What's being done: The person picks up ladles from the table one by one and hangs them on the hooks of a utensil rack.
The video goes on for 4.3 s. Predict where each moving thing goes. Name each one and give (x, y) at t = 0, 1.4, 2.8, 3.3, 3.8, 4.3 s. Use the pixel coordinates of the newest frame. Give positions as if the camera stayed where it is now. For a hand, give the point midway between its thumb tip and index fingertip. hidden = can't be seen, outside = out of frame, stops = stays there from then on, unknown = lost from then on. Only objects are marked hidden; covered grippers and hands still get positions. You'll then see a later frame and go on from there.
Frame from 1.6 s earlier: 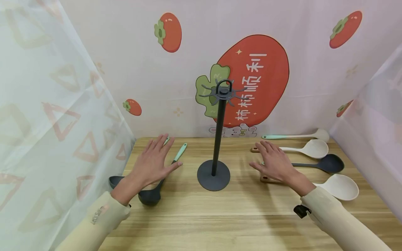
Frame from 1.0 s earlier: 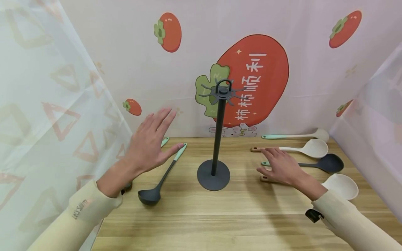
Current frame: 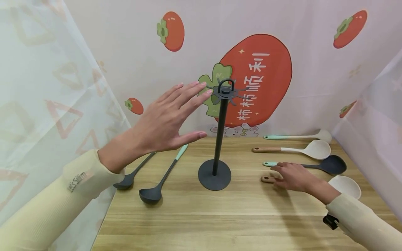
white ladle with wooden handle: (330, 183) (330, 183) (322, 186) (330, 183) (339, 180) (326, 185)
left hand: (206, 114) (217, 113) (219, 112) (219, 110) (220, 106) (220, 104)
right hand: (270, 178) (272, 185) (276, 185) (279, 177) (285, 171) (291, 164)

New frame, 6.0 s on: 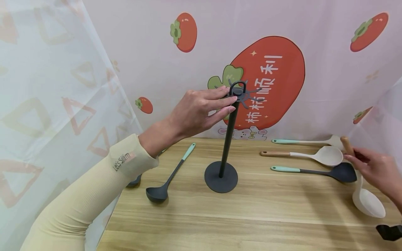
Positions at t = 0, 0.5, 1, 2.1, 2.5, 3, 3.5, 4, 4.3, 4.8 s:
white ladle with wooden handle: (360, 181) (364, 180) (369, 178) (358, 169) (348, 164) (337, 162) (326, 159) (314, 156) (309, 154) (304, 149)
right hand: (346, 153) (355, 150) (356, 151) (350, 143) (346, 140) (336, 140) (323, 139) (310, 137) (305, 136) (300, 130)

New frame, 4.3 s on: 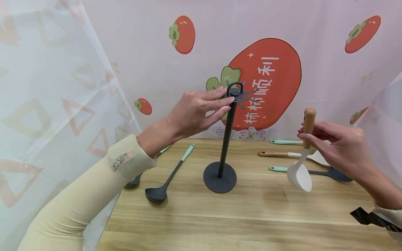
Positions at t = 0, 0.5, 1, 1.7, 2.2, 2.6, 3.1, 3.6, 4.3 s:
white ladle with wooden handle: (305, 153) (300, 148) (296, 145) (284, 142) (276, 142) (270, 142) (264, 142) (256, 141) (248, 141)
right hand: (301, 135) (296, 129) (290, 125) (275, 121) (265, 120) (259, 121) (251, 119) (246, 119) (243, 121)

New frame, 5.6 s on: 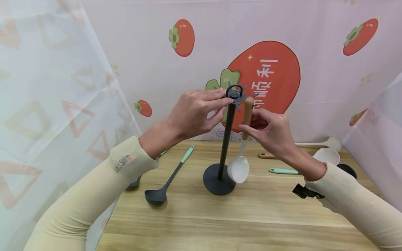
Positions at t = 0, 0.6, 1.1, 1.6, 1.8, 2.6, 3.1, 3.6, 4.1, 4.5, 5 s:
left hand: (226, 105) (226, 105) (226, 105) (227, 105) (229, 107) (231, 112) (231, 113) (233, 110) (232, 109) stops
right hand: (242, 124) (241, 125) (247, 127) (257, 128) (262, 128) (278, 129) (287, 132) (291, 135) (287, 147) (285, 155) (284, 164)

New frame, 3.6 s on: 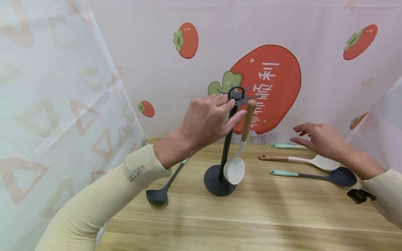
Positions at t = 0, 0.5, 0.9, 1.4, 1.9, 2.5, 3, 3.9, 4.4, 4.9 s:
right hand: (291, 137) (288, 148) (286, 157) (284, 166) (284, 171) (286, 176) stops

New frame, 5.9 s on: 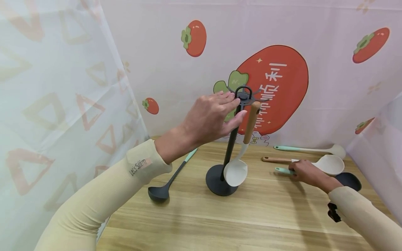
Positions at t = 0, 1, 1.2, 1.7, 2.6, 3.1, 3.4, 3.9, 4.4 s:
black ladle with mint handle: (316, 176) (326, 171) (329, 170) (335, 168) (346, 162) (350, 162) (353, 161) (355, 160) (347, 158)
right hand: (290, 177) (307, 161) (311, 159) (322, 153) (342, 145) (348, 144) (352, 144) (356, 143) (349, 140)

